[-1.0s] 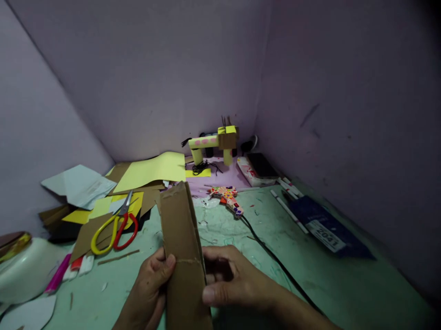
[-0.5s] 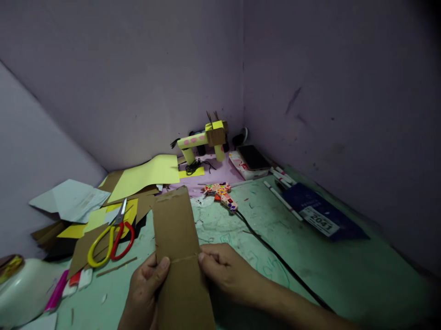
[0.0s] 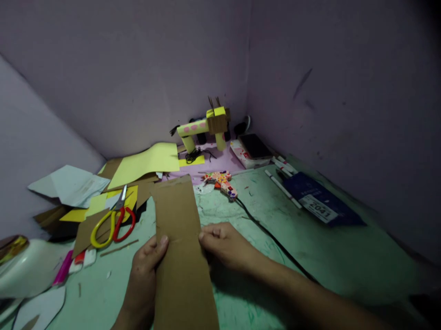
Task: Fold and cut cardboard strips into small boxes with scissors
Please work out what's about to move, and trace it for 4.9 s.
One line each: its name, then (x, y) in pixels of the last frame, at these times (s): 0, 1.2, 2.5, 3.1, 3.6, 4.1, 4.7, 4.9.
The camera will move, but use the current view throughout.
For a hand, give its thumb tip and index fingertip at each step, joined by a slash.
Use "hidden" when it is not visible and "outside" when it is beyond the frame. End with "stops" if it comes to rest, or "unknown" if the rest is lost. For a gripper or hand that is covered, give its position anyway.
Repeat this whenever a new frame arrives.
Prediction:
stack of brown cardboard strips: (181, 247) (180, 249) (183, 246) (178, 250) (177, 248) (158, 235) (177, 244) (175, 245)
left hand: (176, 238)/(177, 236) (179, 235)/(180, 235) (179, 238)/(177, 232) (175, 242)/(174, 232) (177, 245)/(178, 237) (161, 246)/(162, 244) (169, 243)/(180, 245) (168, 244)/(175, 253)
right hand: (196, 240)/(203, 252) (192, 250)/(195, 264) (191, 240)/(199, 252) (192, 248)/(206, 263) (188, 248)/(201, 265) (168, 259)/(168, 267) (179, 233)/(179, 236) (180, 235)/(178, 236)

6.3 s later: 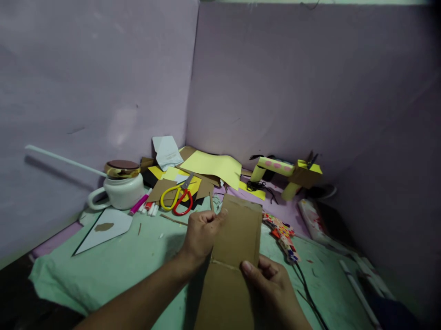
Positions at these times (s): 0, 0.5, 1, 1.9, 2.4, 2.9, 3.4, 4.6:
stack of brown cardboard strips: (231, 263) (238, 262) (241, 261) (245, 258) stops
left hand: (231, 211)/(216, 231) (247, 258)/(242, 252) (248, 257)/(243, 248) (248, 251)/(243, 244) (249, 256)/(245, 247) (249, 252)/(243, 242) (247, 251)/(243, 243) (252, 253)/(247, 243)
right hand: (243, 263)/(233, 258) (252, 252)/(246, 256) (255, 256)/(247, 259) (258, 253)/(252, 256) (256, 247)/(253, 257) (258, 244)/(254, 257) (256, 247)/(252, 257) (257, 251)/(255, 254)

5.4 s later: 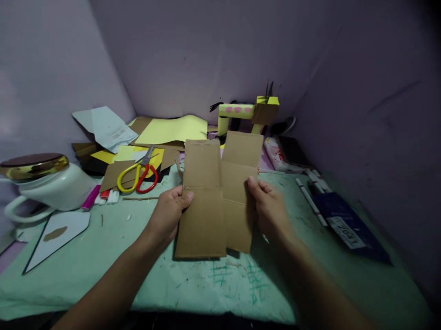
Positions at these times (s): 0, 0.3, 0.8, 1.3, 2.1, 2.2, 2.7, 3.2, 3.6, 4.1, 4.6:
stack of brown cardboard strips: (202, 197) (196, 196) (193, 210) (195, 226) (200, 195) (204, 208) (212, 216) (218, 211) (213, 210) stops
creased brown cardboard strip: (239, 190) (254, 188) (224, 206) (218, 208) hidden hidden hidden hidden hidden hidden hidden
left hand: (201, 194)/(200, 190) (197, 191)/(195, 185) (205, 193)/(207, 197) (211, 196)/(217, 193) (203, 194)/(194, 185) (208, 204)/(200, 195) (198, 235)/(183, 214) (204, 263)/(222, 237) (202, 261)/(222, 242) (204, 263)/(225, 243) (206, 265)/(223, 242)
right hand: (246, 178)/(241, 187) (264, 172)/(257, 176) (231, 188)/(227, 190) (226, 187)/(224, 186) (218, 204)/(209, 204) (218, 229)/(207, 215) (224, 271)/(220, 232) (243, 253)/(227, 239) (234, 265)/(218, 236) stops

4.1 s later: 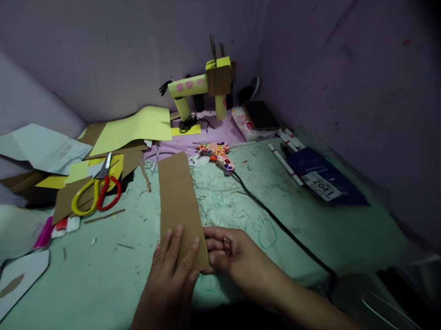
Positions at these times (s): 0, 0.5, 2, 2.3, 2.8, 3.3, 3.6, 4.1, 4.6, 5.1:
stack of brown cardboard strips: (181, 210) (180, 209) (169, 219) (167, 216) (167, 221) (174, 227) (175, 226) (167, 230) (179, 214) (184, 211)
left hand: (185, 264)/(196, 240) (188, 265)/(195, 239) (170, 208)/(172, 192) (171, 212)/(170, 192) (171, 211)/(169, 191) (172, 211)/(174, 201) (174, 209)/(177, 201) (167, 216)/(173, 202) (165, 210)/(177, 199) (175, 217)/(181, 196)
right hand: (204, 264)/(183, 239) (204, 263)/(183, 236) (200, 277)/(182, 254) (204, 278)/(186, 258) (202, 278)/(196, 267) (206, 268)/(198, 244) (205, 268)/(204, 244) (159, 209)/(166, 201) (181, 189)/(184, 181) (184, 185)/(190, 179)

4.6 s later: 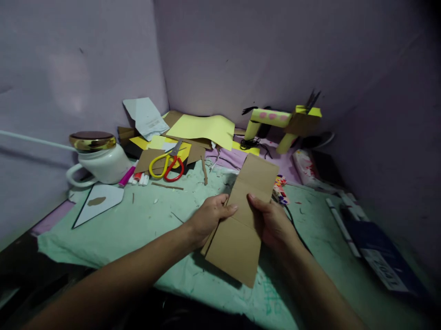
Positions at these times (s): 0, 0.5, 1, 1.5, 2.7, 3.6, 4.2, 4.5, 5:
stack of brown cardboard strips: (242, 215) (245, 215) (247, 216) (251, 211) (241, 188) (232, 195) (230, 195) stops
left hand: (246, 207)/(245, 203) (251, 217)/(247, 202) (249, 224)/(248, 203) (251, 218)/(249, 208) (243, 218)/(235, 197) (234, 215)/(229, 203) (225, 209)/(228, 202) (223, 206)/(224, 196) (223, 205)/(225, 197)
right hand: (247, 196)/(248, 191) (251, 194)/(252, 191) (251, 193)/(250, 189) (255, 192)/(256, 187) (244, 204)/(241, 197) (232, 222)/(230, 209) (234, 222)/(235, 196) stops

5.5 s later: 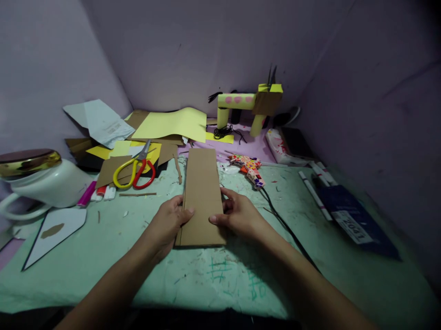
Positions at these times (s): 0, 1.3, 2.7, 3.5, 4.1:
stack of brown cardboard strips: (202, 196) (192, 212) (204, 213) (203, 219) (228, 201)
left hand: (205, 209)/(199, 195) (199, 207)/(193, 188) (211, 216)/(208, 205) (202, 187)/(199, 199) (223, 234)/(222, 225)
right hand: (209, 221)/(208, 194) (208, 264)/(211, 248) (214, 214)/(213, 208) (203, 203)/(193, 206) (236, 179)/(235, 174)

